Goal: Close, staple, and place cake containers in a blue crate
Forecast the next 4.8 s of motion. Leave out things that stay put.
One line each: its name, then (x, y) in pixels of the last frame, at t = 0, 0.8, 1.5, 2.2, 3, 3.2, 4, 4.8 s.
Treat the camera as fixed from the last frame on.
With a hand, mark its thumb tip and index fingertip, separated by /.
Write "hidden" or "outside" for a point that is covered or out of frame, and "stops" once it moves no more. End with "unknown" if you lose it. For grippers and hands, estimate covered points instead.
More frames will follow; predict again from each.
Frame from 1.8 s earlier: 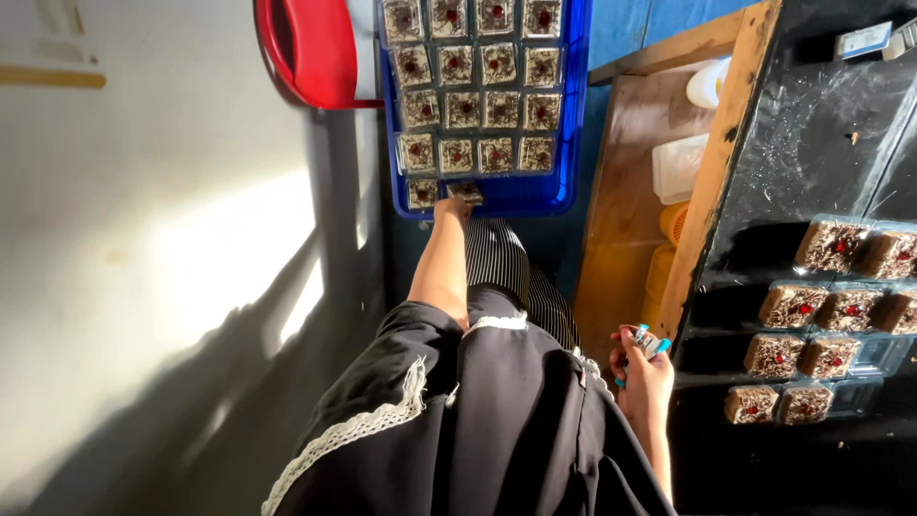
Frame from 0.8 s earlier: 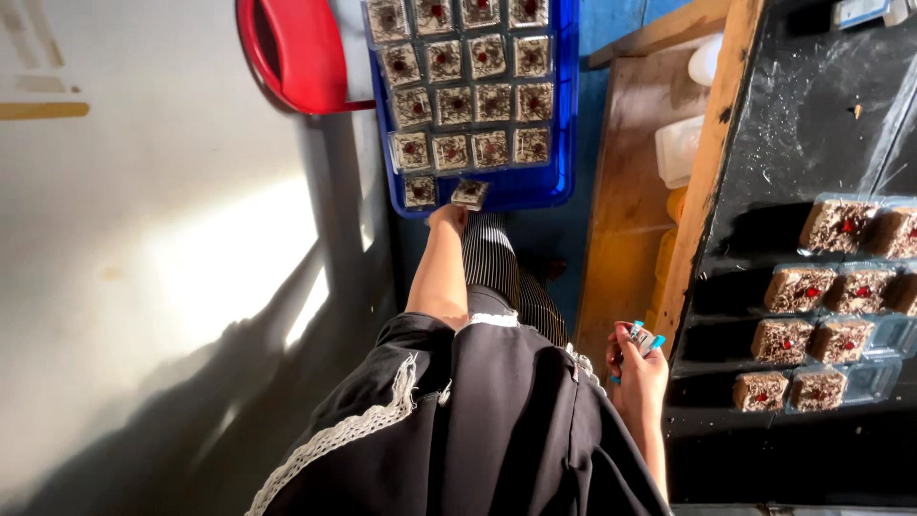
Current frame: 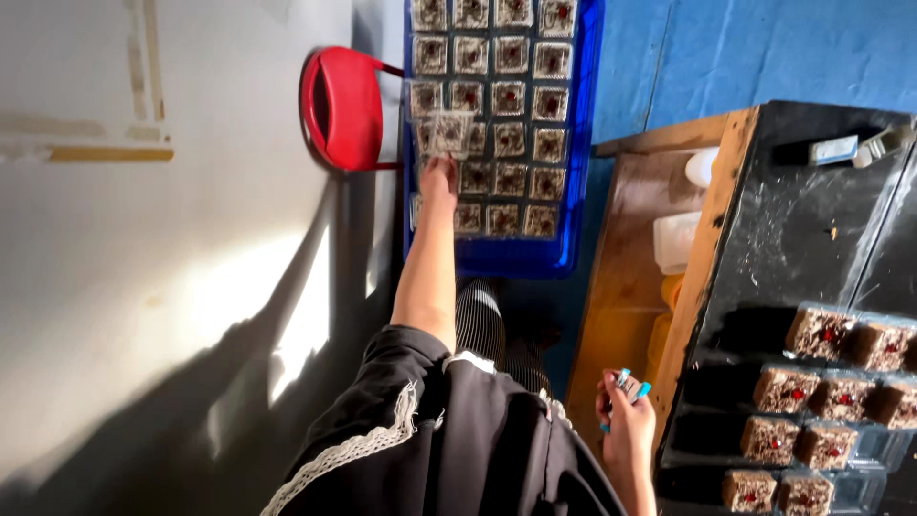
small teal stapler: (625, 391) (618, 350) (557, 314) (460, 245) (505, 125) (520, 119) outside (908, 453)
clear cake container: (450, 135) (478, 89) stops
clear cake container: hidden hidden (424, 235) (430, 245) (477, 129) (491, 123) (497, 152) (497, 152)
clear cake container: (900, 406) (900, 406) (900, 406) (900, 406) (900, 406) (900, 406) (900, 406) (877, 396)
left hand: (445, 160)/(436, 156) (410, 179)/(409, 176) (437, 241)/(412, 235) (395, 259)/(386, 253) (395, 265)/(386, 258) (395, 270)/(385, 262) (751, 344)/(764, 345) (912, 501)/outside
right hand: (607, 374)/(605, 376) (599, 342)/(594, 345) (529, 309)/(532, 311) (445, 251)/(447, 257) (492, 138)/(494, 146) (507, 130)/(516, 137) outside (899, 432)/(893, 434)

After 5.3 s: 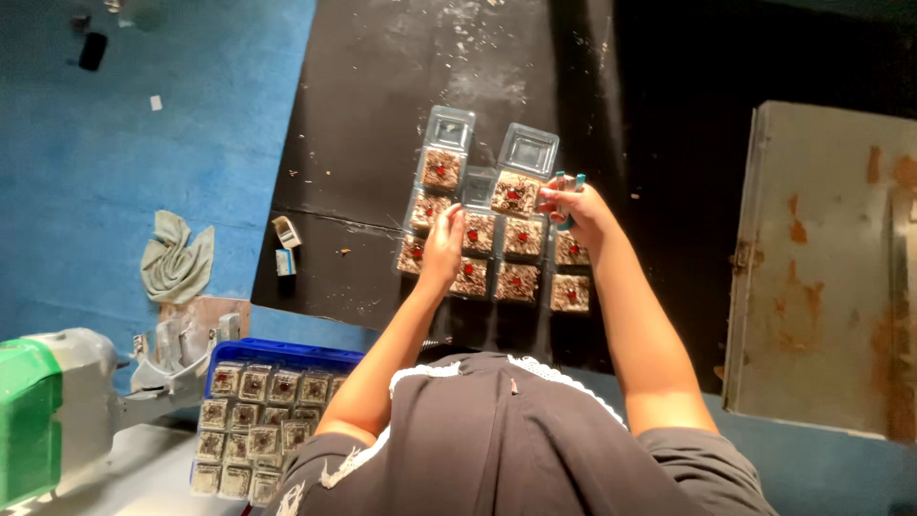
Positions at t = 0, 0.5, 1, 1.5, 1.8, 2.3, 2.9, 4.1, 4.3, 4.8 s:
small teal stapler: (567, 193) (706, 309) (781, 352) (757, 387) (737, 380) (722, 372) (702, 351) (447, 425) (453, 424) (523, 403)
clear cake container: (516, 193) (657, 315) (727, 332) (723, 327) (726, 331) (721, 332) (697, 323) (328, 463) (328, 453) (330, 452)
left hand: (461, 216)/(464, 206) (624, 264)/(639, 275) (701, 355)/(695, 288) (713, 355)/(684, 295) (719, 355)/(688, 296) (716, 359)/(694, 302) (701, 354)/(677, 299) (338, 480)/(324, 482) (335, 467)/(324, 472) (322, 496)/(324, 494)
right hand: (537, 193)/(545, 190) (677, 296)/(670, 302) (744, 339)/(745, 338) (754, 382)/(732, 352) (742, 376)/(715, 356) (726, 361)/(713, 357) (700, 349)/(694, 354) (435, 418)/(440, 418) (442, 420)/(447, 417) (508, 410)/(509, 403)

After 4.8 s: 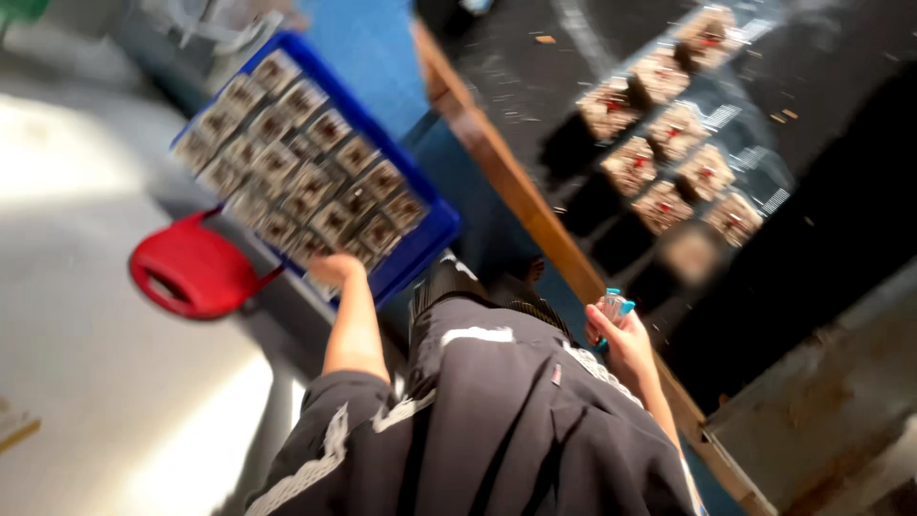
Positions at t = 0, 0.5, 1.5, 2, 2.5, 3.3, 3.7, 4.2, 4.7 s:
small teal stapler: (613, 311) (782, 373) (770, 353) (815, 347) (852, 348) (883, 409) (837, 416) (834, 422) (793, 420)
clear cake container: (706, 39) (706, 39) (725, 25) (798, 97) (816, 320) (847, 348) (871, 358) (869, 374) (833, 380)
left hand: (323, 252)/(322, 252) (576, 126)/(581, 118) outside/(716, 1) (810, 71)/(800, 68) (852, 305)/(841, 301) (821, 369)/(840, 311) (854, 389)/(856, 326) (837, 396)/(858, 340) (813, 404)/(843, 355)
right hand: (595, 307)/(594, 302) (764, 353)/(757, 347) (764, 329)/(754, 325) (805, 320)/(803, 307) (838, 331)/(825, 316) (895, 391)/(876, 375) (853, 419)/(845, 390) (850, 416)/(837, 403) (818, 397)/(810, 402)

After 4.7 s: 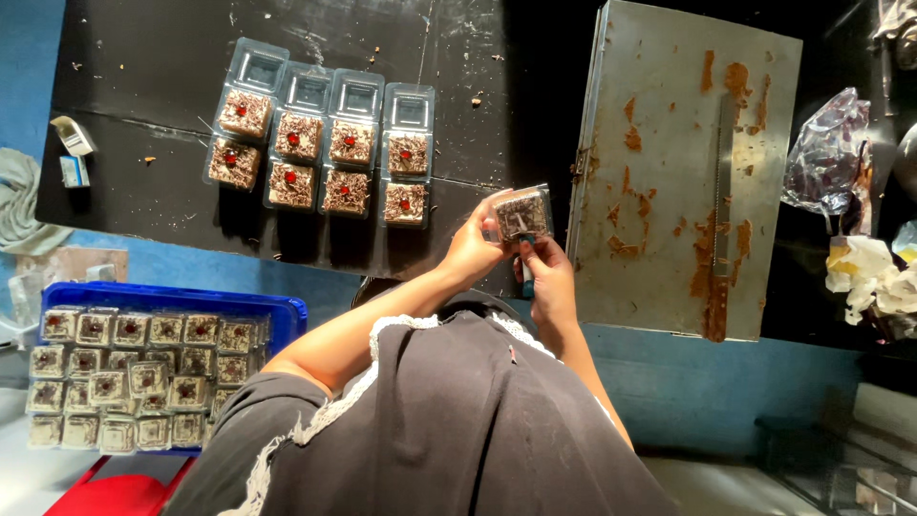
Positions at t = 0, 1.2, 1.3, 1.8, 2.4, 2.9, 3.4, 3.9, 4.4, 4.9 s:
small teal stapler: (524, 272) (225, 319) (198, 333) (208, 348) (222, 352) (223, 354) (191, 369) (207, 365) stops
clear cake container: (107, 388) (107, 388) (107, 388) (107, 388) (107, 388) (107, 388) (107, 388) (104, 380) (99, 411) (82, 416)
clear cake container: (521, 216) (180, 404) (148, 437) (3, 410) (23, 399) (30, 426) (18, 424) stops
left hand: (519, 248)/(506, 192) (210, 400)/(195, 406) (178, 426)/(165, 434) (32, 410)/(21, 423) (46, 406)/(24, 416) (57, 427)/(44, 439) (46, 439)/(51, 438) (89, 406)/(99, 402) (92, 435)/(96, 431) (80, 439)/(85, 435)
right hand: (524, 238)/(524, 246) (200, 307)/(217, 305) (172, 324)/(191, 319) (188, 338)/(206, 338) (204, 345)/(225, 347) (207, 345)/(224, 347) (172, 362)/(194, 364) (191, 358)/(207, 359) stops

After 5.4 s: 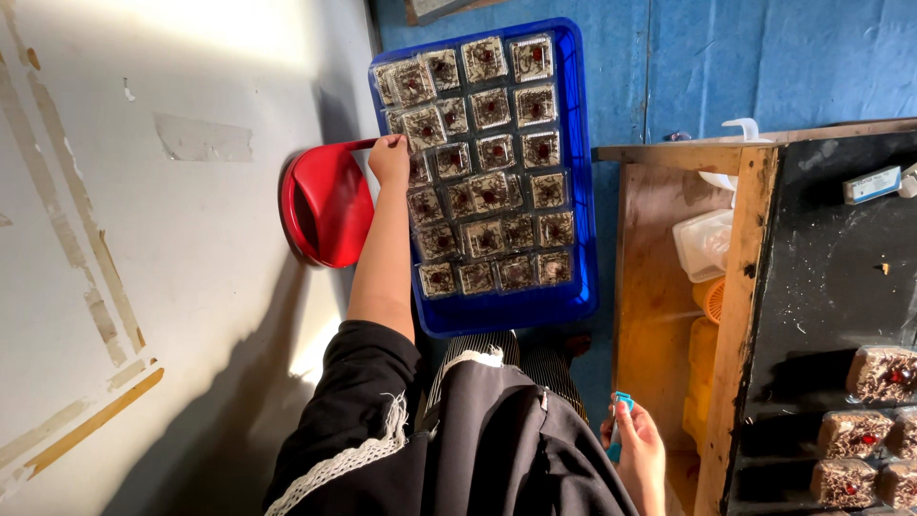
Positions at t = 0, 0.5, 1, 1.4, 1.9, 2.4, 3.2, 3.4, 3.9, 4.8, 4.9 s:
small teal stapler: (618, 421) (611, 418) (613, 421) (610, 417) (610, 418) (618, 420) (622, 438) (659, 467) outside outside outside
clear cake container: (489, 192) (489, 192) (492, 193) (474, 190) (438, 173) stops
clear cake container: (483, 236) (483, 236) (483, 236) (483, 236) (483, 236) (484, 236) (436, 214) stops
left hand: (401, 139)/(404, 139) (438, 188)/(442, 191) (467, 193)/(465, 193) (450, 192)/(451, 190) (410, 177)/(410, 175) (460, 236)/(459, 234) (406, 212)/(406, 214) (408, 241)/(411, 240) (875, 472)/(867, 472) outside outside
right hand: (621, 400)/(609, 401) (616, 399)/(605, 398) (618, 400)/(608, 398) (616, 398)/(606, 395) (613, 397)/(604, 396) (622, 402)/(613, 396) (629, 418)/(620, 411) (667, 453)/(657, 442) outside outside outside

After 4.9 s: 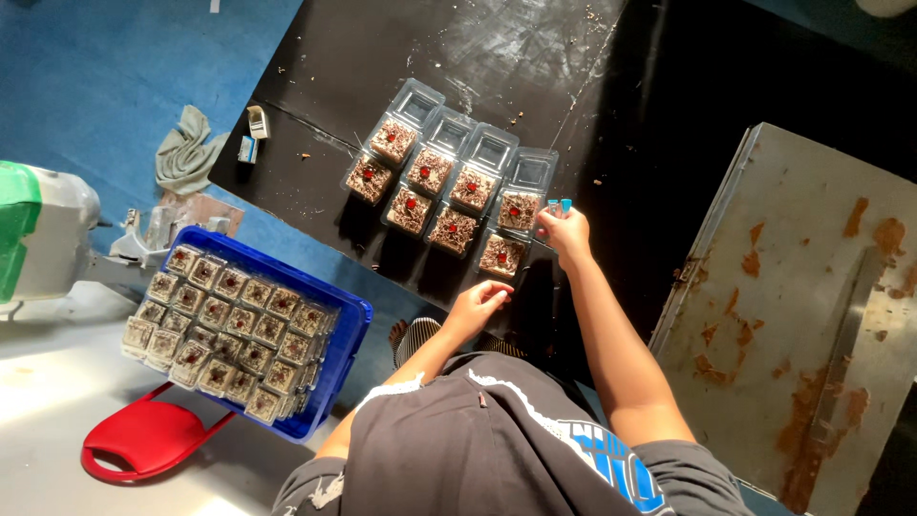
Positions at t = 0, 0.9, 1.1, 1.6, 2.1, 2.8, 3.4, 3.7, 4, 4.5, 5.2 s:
small teal stapler: (559, 212) (626, 286) (645, 303) (676, 315) (648, 330) (622, 336) (614, 330) (588, 331) (476, 310) (314, 347) (363, 353)
clear cake container: (517, 211) (574, 269) (594, 276) (617, 279) (614, 269) (625, 279) (619, 284) (539, 260) (377, 308) (259, 393) (245, 381)
left hand: (504, 295)/(512, 289) (531, 203)/(575, 225) (589, 268)/(586, 252) (603, 309)/(605, 240) (609, 301)/(597, 245) (617, 310)/(608, 249) (608, 312)/(603, 252) (535, 291)/(517, 245) (387, 330)/(369, 315) (272, 398)/(258, 405) (258, 392)/(241, 410)
right hand: (538, 216)/(541, 215) (602, 276)/(604, 274) (628, 277)/(626, 285) (639, 299)/(652, 293) (653, 310)/(632, 305) (627, 319)/(609, 314) (619, 312)/(608, 318) (598, 314)/(580, 307) (476, 294)/(468, 293) (304, 330)/(309, 330) (355, 336)/(360, 336)

